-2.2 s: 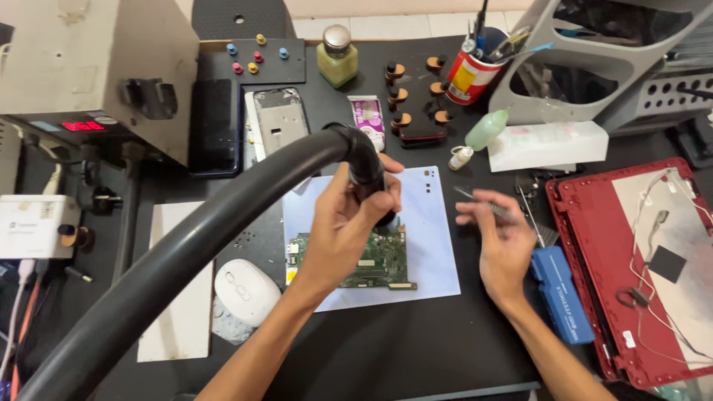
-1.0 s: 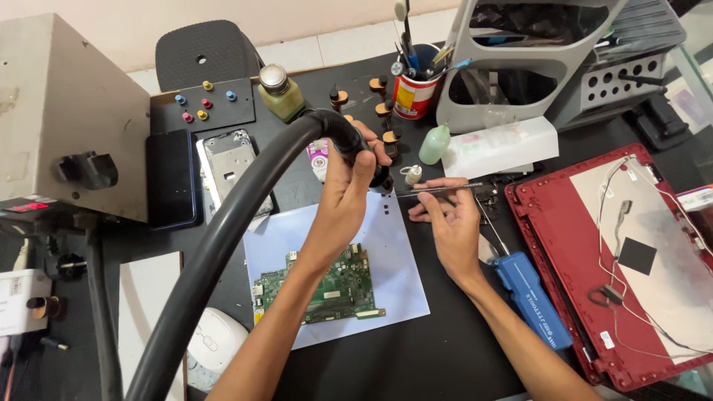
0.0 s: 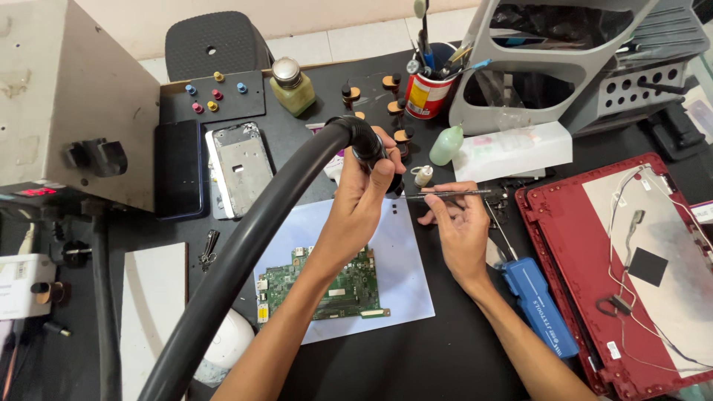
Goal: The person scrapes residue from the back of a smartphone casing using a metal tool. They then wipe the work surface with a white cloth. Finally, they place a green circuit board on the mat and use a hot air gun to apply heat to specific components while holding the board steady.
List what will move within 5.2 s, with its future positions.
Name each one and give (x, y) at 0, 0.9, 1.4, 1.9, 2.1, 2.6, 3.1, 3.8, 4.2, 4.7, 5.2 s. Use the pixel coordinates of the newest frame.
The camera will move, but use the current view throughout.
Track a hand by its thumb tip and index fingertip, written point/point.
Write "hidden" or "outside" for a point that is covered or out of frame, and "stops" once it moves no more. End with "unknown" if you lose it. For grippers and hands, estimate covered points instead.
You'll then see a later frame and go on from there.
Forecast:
black hot air gun with hose: (365, 143) (311, 212) (317, 214) (317, 213) (317, 213) (314, 197) (364, 135) (362, 134) (303, 192) (312, 208) (324, 211)
metal tweezers: (448, 194) (422, 256) (418, 258) (418, 258) (419, 258) (462, 215) (458, 190) (454, 189) (450, 217) (419, 251) (418, 253)
left hand: (390, 159)/(394, 145) (326, 238)/(346, 218) (334, 241)/(350, 221) (335, 241)/(351, 219) (334, 240)/(350, 220) (331, 218)/(348, 199) (382, 149)/(392, 137) (381, 150)/(389, 134) (324, 208)/(337, 190) (329, 232)/(346, 212) (340, 234)/(353, 218)
right hand: (430, 199)/(439, 190) (407, 266)/(413, 256) (402, 268)/(407, 256) (402, 268)/(405, 256) (402, 269)/(405, 257) (440, 219)/(450, 210) (437, 195)/(448, 185) (435, 193)/(444, 186) (427, 223)/(436, 215) (404, 260)/(413, 250) (402, 263)/(408, 254)

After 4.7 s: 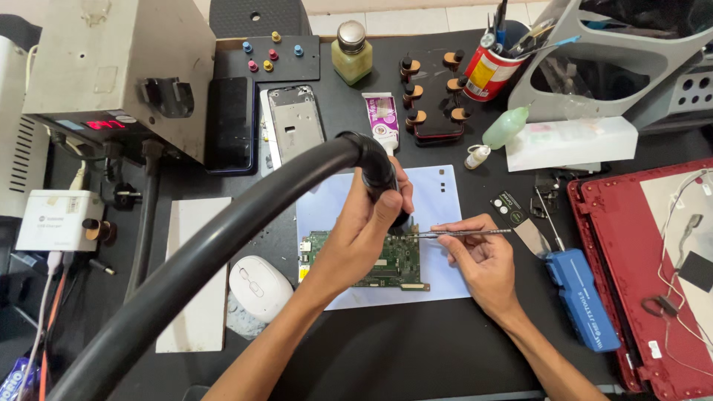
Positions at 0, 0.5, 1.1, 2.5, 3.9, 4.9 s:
black hot air gun with hose: (378, 170) (387, 176) (388, 178) (388, 165) (405, 124) (374, 171)
metal tweezers: (460, 233) (459, 235) (459, 236) (505, 173) (496, 171) (466, 220)
left hand: (396, 194)/(407, 179) (404, 198)/(412, 187) (407, 201)/(414, 187) (410, 184)/(418, 172) (425, 133)/(430, 122) (393, 196)/(402, 181)
right hand: (444, 240)/(454, 232) (441, 243)/(448, 235) (440, 244)/(446, 236) (492, 178)/(501, 167) (483, 172)/(490, 168) (457, 224)/(465, 219)

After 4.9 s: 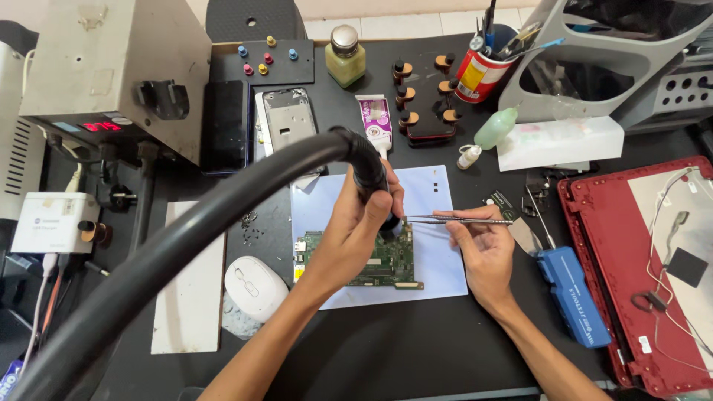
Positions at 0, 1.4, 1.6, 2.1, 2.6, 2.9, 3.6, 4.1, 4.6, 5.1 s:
black hot air gun with hose: (369, 170) (382, 177) (381, 177) (381, 177) (381, 177) (383, 181) (387, 185) (389, 188) (383, 183) (385, 182)
metal tweezers: (460, 219) (452, 234) (452, 234) (453, 234) (452, 234) (466, 232) (468, 232) (465, 232) (457, 237) (451, 236)
left hand: (386, 194)/(396, 181) (400, 201)/(408, 188) (400, 200)/(408, 187) (399, 200)/(408, 187) (399, 201)/(408, 187) (401, 204)/(409, 189) (406, 207)/(412, 194) (408, 210)/(414, 197) (401, 206)/(407, 190) (403, 204)/(409, 191)
right hand: (452, 224)/(459, 219) (439, 243)/(445, 234) (439, 242)/(445, 235) (439, 243)/(445, 234) (439, 244)/(445, 234) (456, 239)/(466, 228) (456, 238)/(465, 226) (453, 240)/(461, 228) (442, 245)/(446, 233) (437, 245)/(441, 232)

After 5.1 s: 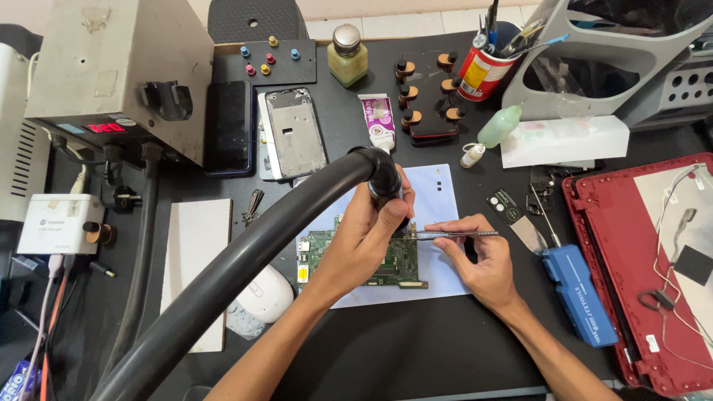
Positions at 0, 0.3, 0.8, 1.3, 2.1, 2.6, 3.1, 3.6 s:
metal tweezers: (451, 234) (451, 234) (450, 234) (451, 233) (451, 235) (465, 229) (463, 228) (457, 232)
right hand: (437, 243)/(441, 230) (436, 243)/(440, 230) (437, 243)/(440, 231) (438, 243)/(440, 231) (437, 244)/(439, 231) (453, 235)/(461, 224) (453, 236)/(460, 223) (445, 240)/(451, 229)

